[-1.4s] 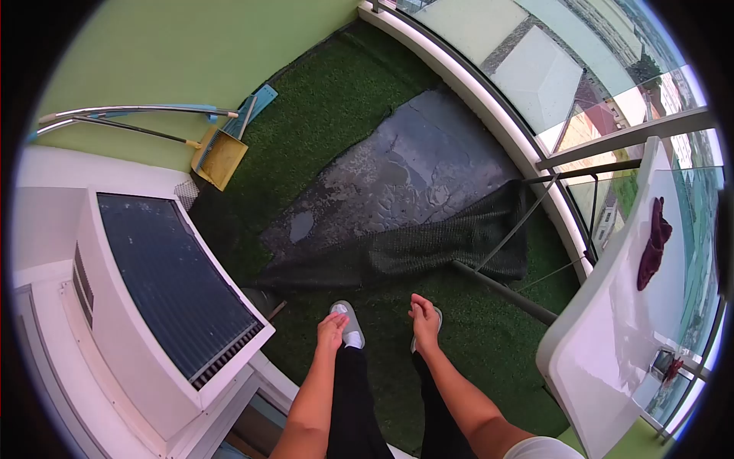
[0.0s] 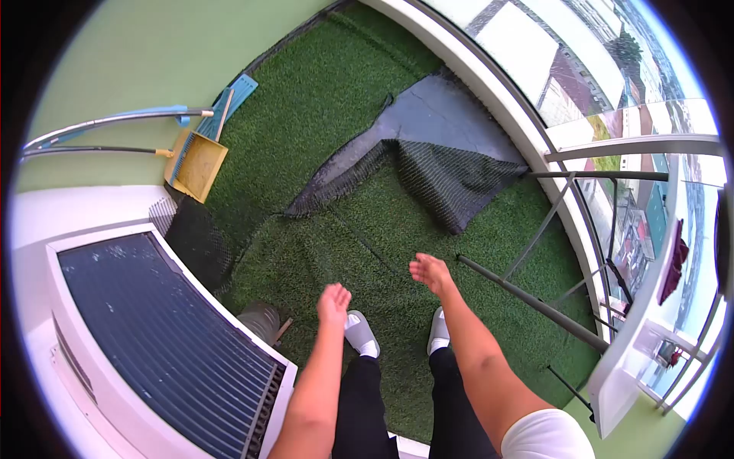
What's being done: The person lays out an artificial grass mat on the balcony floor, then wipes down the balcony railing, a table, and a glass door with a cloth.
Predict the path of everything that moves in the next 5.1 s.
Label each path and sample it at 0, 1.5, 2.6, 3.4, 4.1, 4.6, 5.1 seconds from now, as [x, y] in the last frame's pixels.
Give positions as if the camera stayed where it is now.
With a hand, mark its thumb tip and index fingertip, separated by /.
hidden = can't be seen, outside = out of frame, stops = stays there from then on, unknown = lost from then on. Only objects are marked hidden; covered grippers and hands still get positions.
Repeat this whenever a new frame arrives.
green artificial grass mat: [401, 247] [440, 165] [483, 189] stops
maroon cloth: [674, 262] [674, 262] [674, 262] [689, 199] hidden hidden hidden
left hand: [330, 281]/[332, 279] [421, 175]/[423, 179] [428, 183]/[425, 186] [660, 162]/[638, 171] unknown
right hand: [421, 252]/[415, 252] [466, 77]/[469, 81] [435, 110]/[434, 120] [689, 178]/[698, 167] unknown

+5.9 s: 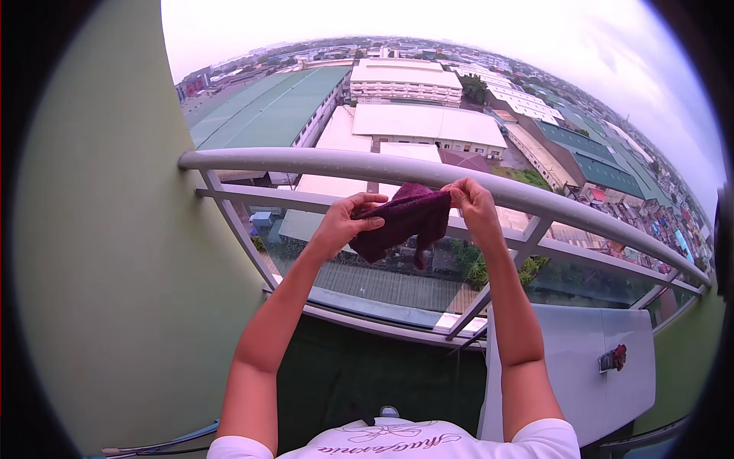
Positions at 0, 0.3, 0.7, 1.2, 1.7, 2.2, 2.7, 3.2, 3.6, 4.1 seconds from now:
maroon cloth: [404, 221] [466, 191] [423, 181] [211, 169] [200, 191] [312, 214] [493, 246] [532, 198] [339, 166] [199, 161]
left hand: [383, 220]/[386, 197] [431, 166]/[434, 166] [335, 168]/[331, 155] [202, 239]/[198, 232] [195, 264]/[191, 257] [250, 262]/[249, 255] [288, 281]/[287, 273] [267, 298]/[265, 292] [247, 307]/[244, 302] [219, 324]/[216, 320]
right hand: [447, 186]/[445, 191] [506, 139]/[505, 135] [404, 156]/[425, 151] [195, 169]/[204, 145] [196, 189]/[195, 186] [315, 208]/[315, 187] [500, 237]/[499, 216] [535, 167]/[548, 168] [336, 142]/[344, 141] [195, 161]/[195, 147]

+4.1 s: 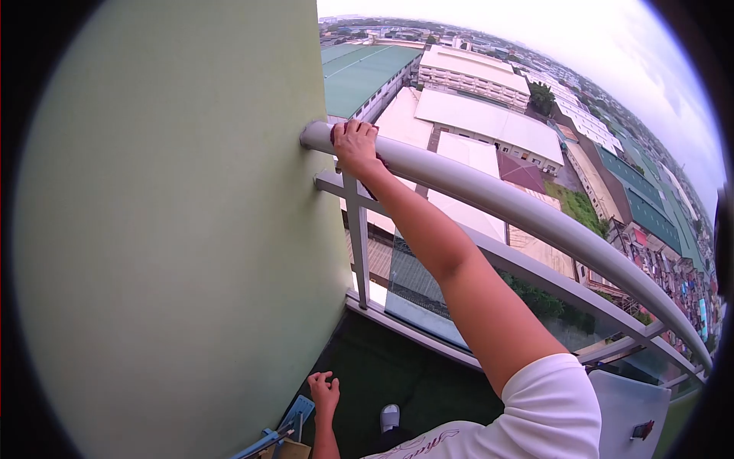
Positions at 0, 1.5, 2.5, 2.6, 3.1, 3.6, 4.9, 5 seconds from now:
maroon cloth: [356, 149] [691, 347] outside outside outside outside [701, 347] [698, 343]
left hand: [336, 377]/[330, 370] [546, 435]/[544, 426] outside outside outside outside [627, 450]/[627, 442] [627, 449]/[628, 441]
right hand: [342, 144]/[344, 121] [686, 349]/[695, 341] outside outside outside unknown

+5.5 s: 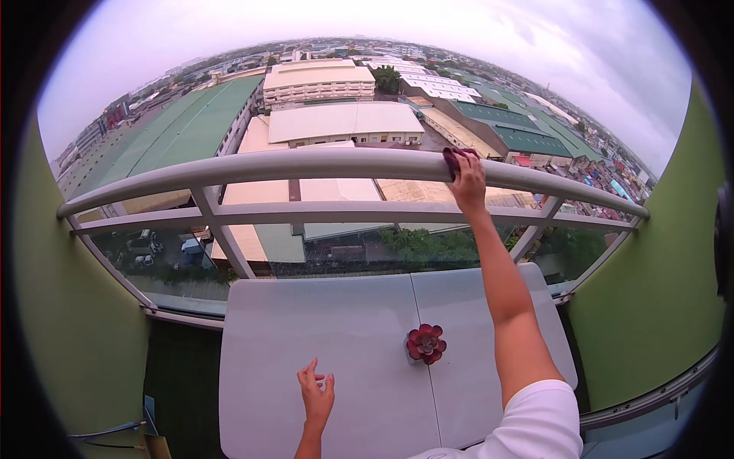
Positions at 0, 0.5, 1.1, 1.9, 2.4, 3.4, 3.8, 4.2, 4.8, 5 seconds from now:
maroon cloth: [460, 162] [392, 206] [268, 209] [561, 226] [540, 176] [582, 194] [617, 203] [626, 206] [621, 202] [635, 205]
left hand: [330, 374]/[316, 356] [311, 382]/[296, 366] [312, 379]/[296, 364] [544, 337]/[539, 322] [524, 354]/[515, 342] [582, 301]/[578, 289] [596, 306]/[592, 297] [593, 316]/[590, 307] [608, 284]/[606, 275] [614, 267]/[613, 259]
right hand: [457, 167]/[456, 149] [376, 200]/[375, 191] [266, 222]/[256, 202] [566, 226]/[563, 214] [529, 168]/[527, 166] [580, 205]/[578, 201] [615, 212]/[615, 210] [624, 204]/[626, 196] [621, 199]/[620, 195] [636, 201]/[635, 199]

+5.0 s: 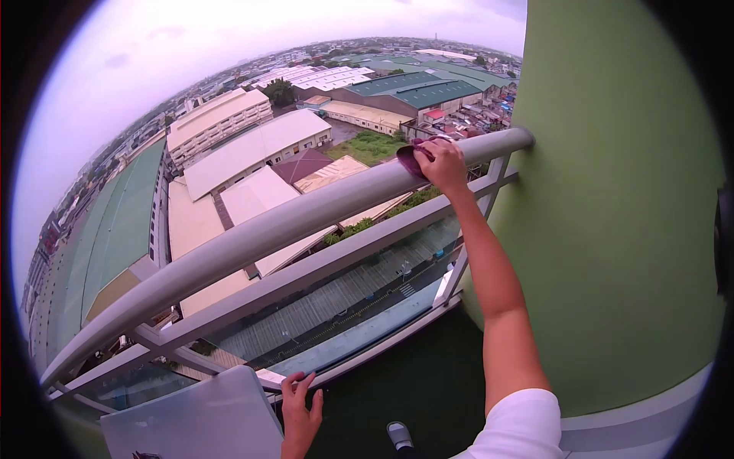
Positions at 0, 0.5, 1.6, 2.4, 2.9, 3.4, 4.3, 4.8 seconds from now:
maroon cloth: [420, 157] [515, 135] [188, 321] [455, 195] [511, 177] [377, 321] [302, 376] [322, 319]
left hand: [319, 391]/[312, 374] [283, 247]/[284, 221] [277, 427]/[264, 412] [385, 355]/[380, 338] [448, 334]/[439, 320] [434, 394]/[419, 389] [403, 394]/[396, 396] [406, 387]/[402, 388]
right hand: [415, 149]/[418, 142] [511, 127]/[517, 125] [177, 332]/[173, 321] [448, 193]/[450, 186] [510, 177]/[512, 170] [378, 316]/[369, 311] [314, 375]/[304, 376] [324, 319]/[309, 322]

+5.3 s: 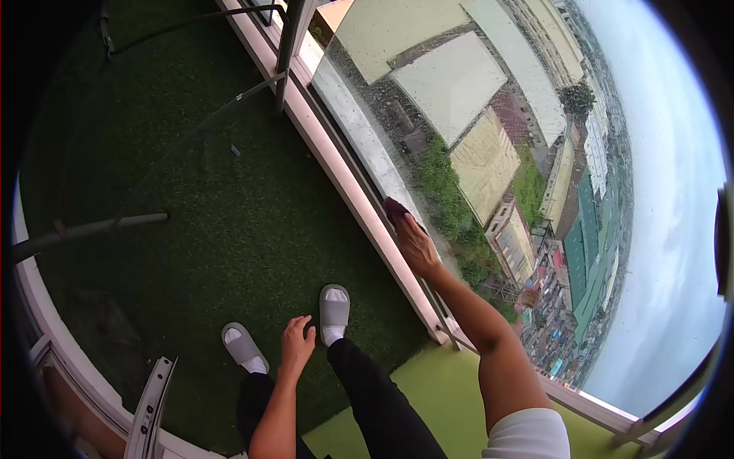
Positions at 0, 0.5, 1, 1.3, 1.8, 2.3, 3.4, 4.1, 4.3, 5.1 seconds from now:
maroon cloth: [400, 217] [557, 301] [470, 320] [619, 384] [438, 288] hidden [648, 428] hidden hidden hidden
left hand: [313, 325]/[309, 314] [327, 327]/[325, 315] [312, 333]/[310, 322] [308, 339]/[306, 329] [304, 335]/[303, 324] [291, 392]/[290, 380] [151, 454]/[146, 437] unknown
right hand: [409, 235]/[402, 216] [538, 306]/[544, 286] [477, 336]/[471, 321] [595, 379]/[613, 365] [442, 302]/[437, 286] unknown

